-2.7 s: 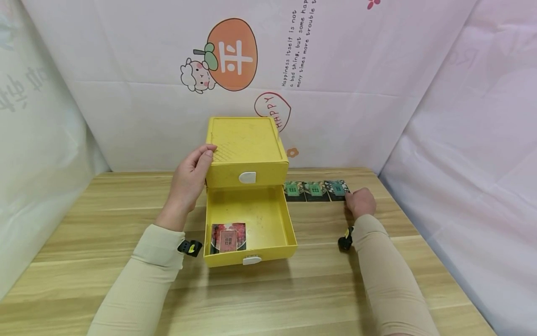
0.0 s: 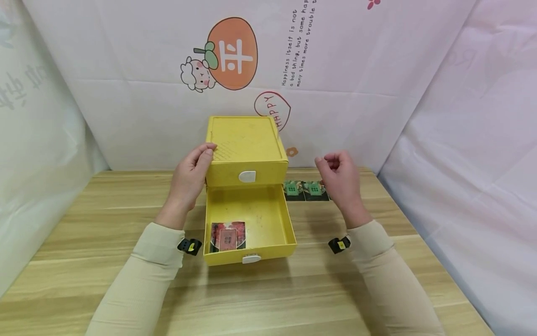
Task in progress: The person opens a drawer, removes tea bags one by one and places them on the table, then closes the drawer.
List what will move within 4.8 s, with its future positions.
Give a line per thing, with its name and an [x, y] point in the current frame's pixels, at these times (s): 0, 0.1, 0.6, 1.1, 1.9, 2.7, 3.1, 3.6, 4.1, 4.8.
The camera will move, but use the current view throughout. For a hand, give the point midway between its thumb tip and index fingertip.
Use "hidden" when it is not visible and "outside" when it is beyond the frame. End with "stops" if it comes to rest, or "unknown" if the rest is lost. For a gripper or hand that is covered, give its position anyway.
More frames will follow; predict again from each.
right hand: [326, 159] [321, 160] [289, 178] [254, 205] [240, 220] [236, 225] [235, 226] [236, 233] stops

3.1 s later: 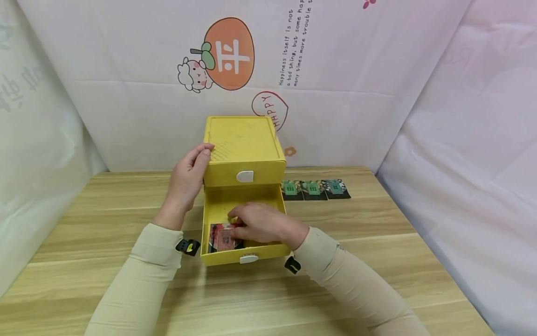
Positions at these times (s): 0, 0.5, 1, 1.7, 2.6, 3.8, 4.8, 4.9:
red and black tea bag: [226, 237] [226, 237] [225, 236] [223, 235] [225, 230] [247, 199] [296, 170] [301, 168]
right hand: [233, 226] [235, 233] [231, 230] [235, 231] [235, 226] [261, 195] [307, 166] [312, 164]

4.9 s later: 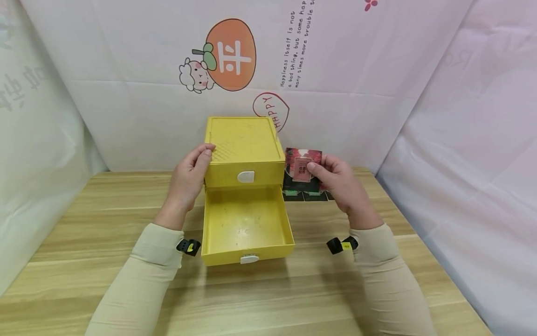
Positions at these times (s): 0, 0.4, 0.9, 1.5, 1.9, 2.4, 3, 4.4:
red and black tea bag: [302, 170] [313, 175] [308, 188] [297, 206] [296, 210] [297, 214] stops
right hand: [313, 165] [322, 172] [318, 186] [308, 204] [305, 210] [307, 214] [308, 216] [309, 210]

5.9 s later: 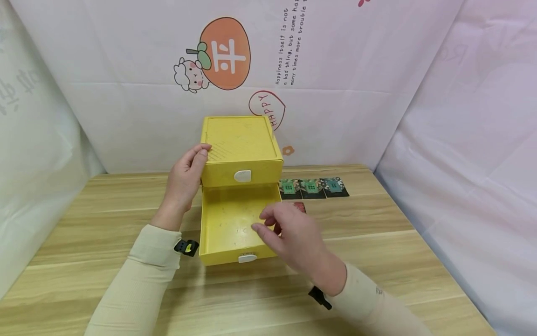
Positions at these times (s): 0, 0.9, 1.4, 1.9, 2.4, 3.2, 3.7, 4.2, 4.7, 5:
yellow drawer with white handle: [244, 226] [244, 226] [244, 225] [244, 219] [244, 212] [242, 204] [242, 200] [242, 198] stops
right hand: [264, 225] [247, 259] [250, 257] [251, 243] [249, 229] [244, 214] [246, 205] [246, 199] stops

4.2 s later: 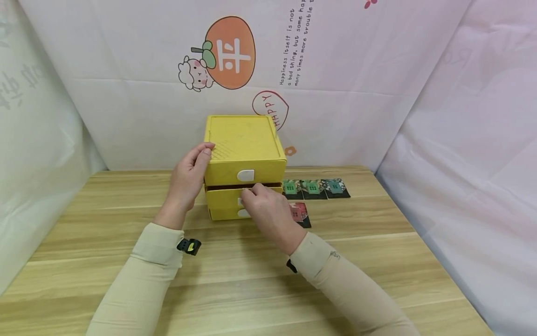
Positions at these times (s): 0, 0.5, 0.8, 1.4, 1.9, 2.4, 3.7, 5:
right hand: [249, 199] [249, 195] [248, 195] [249, 194] [248, 194] [247, 209] [250, 212] [250, 218]

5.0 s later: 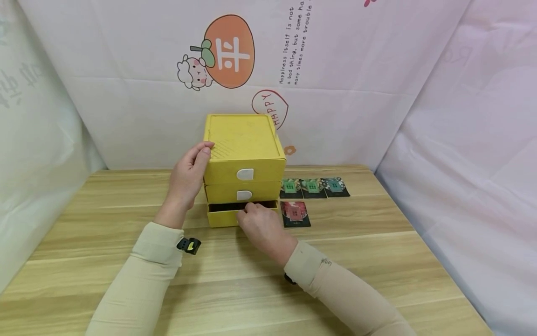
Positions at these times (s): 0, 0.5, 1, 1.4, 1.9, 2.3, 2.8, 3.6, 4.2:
yellow drawer with white handle: [243, 215] [243, 218] [243, 223] [244, 227] [244, 232] [245, 236] [245, 239] [245, 245] [245, 246]
right hand: [250, 217] [250, 225] [252, 234] [255, 242] [258, 254] [259, 261] [257, 267] [256, 278] [256, 283]

